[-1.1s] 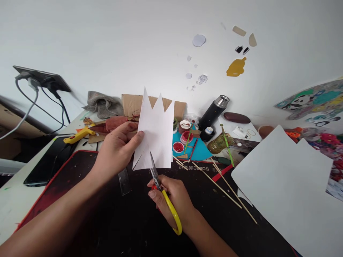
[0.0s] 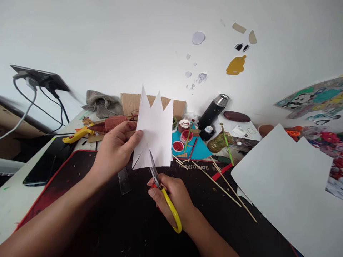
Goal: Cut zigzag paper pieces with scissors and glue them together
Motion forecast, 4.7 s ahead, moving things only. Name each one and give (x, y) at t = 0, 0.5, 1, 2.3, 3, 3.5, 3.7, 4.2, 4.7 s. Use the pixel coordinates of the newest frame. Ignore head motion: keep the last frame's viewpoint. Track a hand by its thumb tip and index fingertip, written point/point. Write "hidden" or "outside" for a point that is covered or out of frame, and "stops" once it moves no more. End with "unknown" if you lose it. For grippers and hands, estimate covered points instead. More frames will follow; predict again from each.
right hand: (145, 190)/(147, 187) (145, 190)/(147, 187) (146, 191)/(147, 188) (147, 189)/(148, 189) (148, 187)/(151, 191) (148, 186)/(151, 192) (148, 186)/(151, 192) stops

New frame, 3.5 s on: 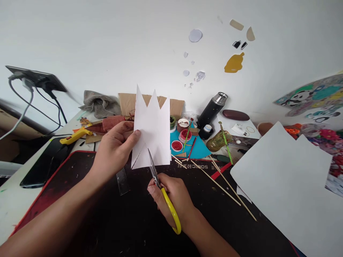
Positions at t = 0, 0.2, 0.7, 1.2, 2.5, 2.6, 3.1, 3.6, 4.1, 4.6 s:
right hand: (146, 187)/(149, 192) (146, 186)/(149, 192) (148, 185)/(151, 192) (148, 184)/(152, 192) (149, 184)/(161, 196) (149, 184)/(161, 196) (151, 184)/(160, 196) (149, 185)/(159, 197) (140, 195)/(145, 189) (135, 203)/(145, 189)

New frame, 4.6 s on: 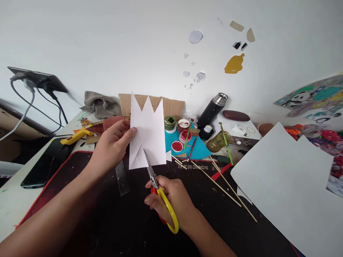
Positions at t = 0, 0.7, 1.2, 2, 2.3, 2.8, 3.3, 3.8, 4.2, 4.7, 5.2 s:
white zigzag-cut paper: (147, 136) (149, 137) (150, 137) (148, 136) (151, 137) (154, 140) stops
left hand: (139, 127)/(140, 129) (142, 129)/(143, 130) (142, 129)/(143, 130) (141, 129)/(141, 130) (144, 130)/(143, 133) (149, 134)/(144, 136) (151, 136)/(145, 137) stops
right hand: (135, 203)/(145, 189) (145, 187)/(150, 193) (147, 185)/(158, 196) (135, 206)/(145, 188) (138, 198)/(146, 188) (145, 185)/(149, 189) (145, 185)/(149, 193) (146, 184)/(150, 193) (148, 183)/(157, 195) stops

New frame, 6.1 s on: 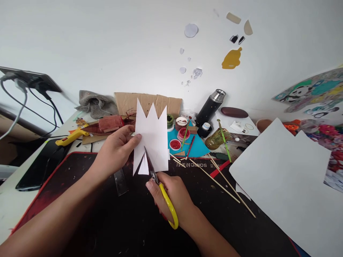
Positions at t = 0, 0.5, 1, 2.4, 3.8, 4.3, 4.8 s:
white zigzag-cut paper: (151, 139) (132, 120) (130, 117) (117, 115) (132, 127) stops
scissors with red and yellow handles: (158, 182) (159, 181) (167, 173) (168, 173) (162, 177) stops
left hand: (145, 135)/(142, 134) (122, 122)/(121, 122) (123, 122)/(119, 120) (132, 122)/(124, 129) (141, 133)/(133, 137) stops
right hand: (146, 182)/(153, 192) (148, 180)/(150, 188) (170, 165)/(153, 172) (174, 175)/(151, 171) (150, 180)/(151, 180) stops

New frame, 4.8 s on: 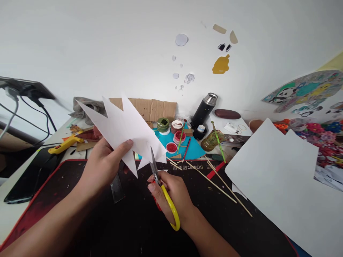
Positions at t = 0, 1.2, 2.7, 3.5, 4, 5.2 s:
right hand: (146, 185)/(149, 184) (147, 183)/(150, 188) (149, 181)/(155, 190) (152, 180)/(160, 192) (152, 179)/(160, 192) (143, 187)/(148, 185)

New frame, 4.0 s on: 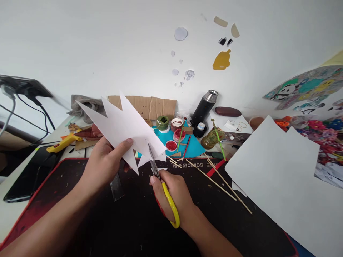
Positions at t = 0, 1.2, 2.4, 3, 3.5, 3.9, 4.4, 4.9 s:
right hand: (151, 178)/(160, 190) (142, 186)/(147, 184) (148, 179)/(154, 187) (147, 180)/(155, 188) (139, 187)/(148, 183) (136, 195)/(146, 181) (135, 198)/(146, 180) (133, 199)/(145, 179)

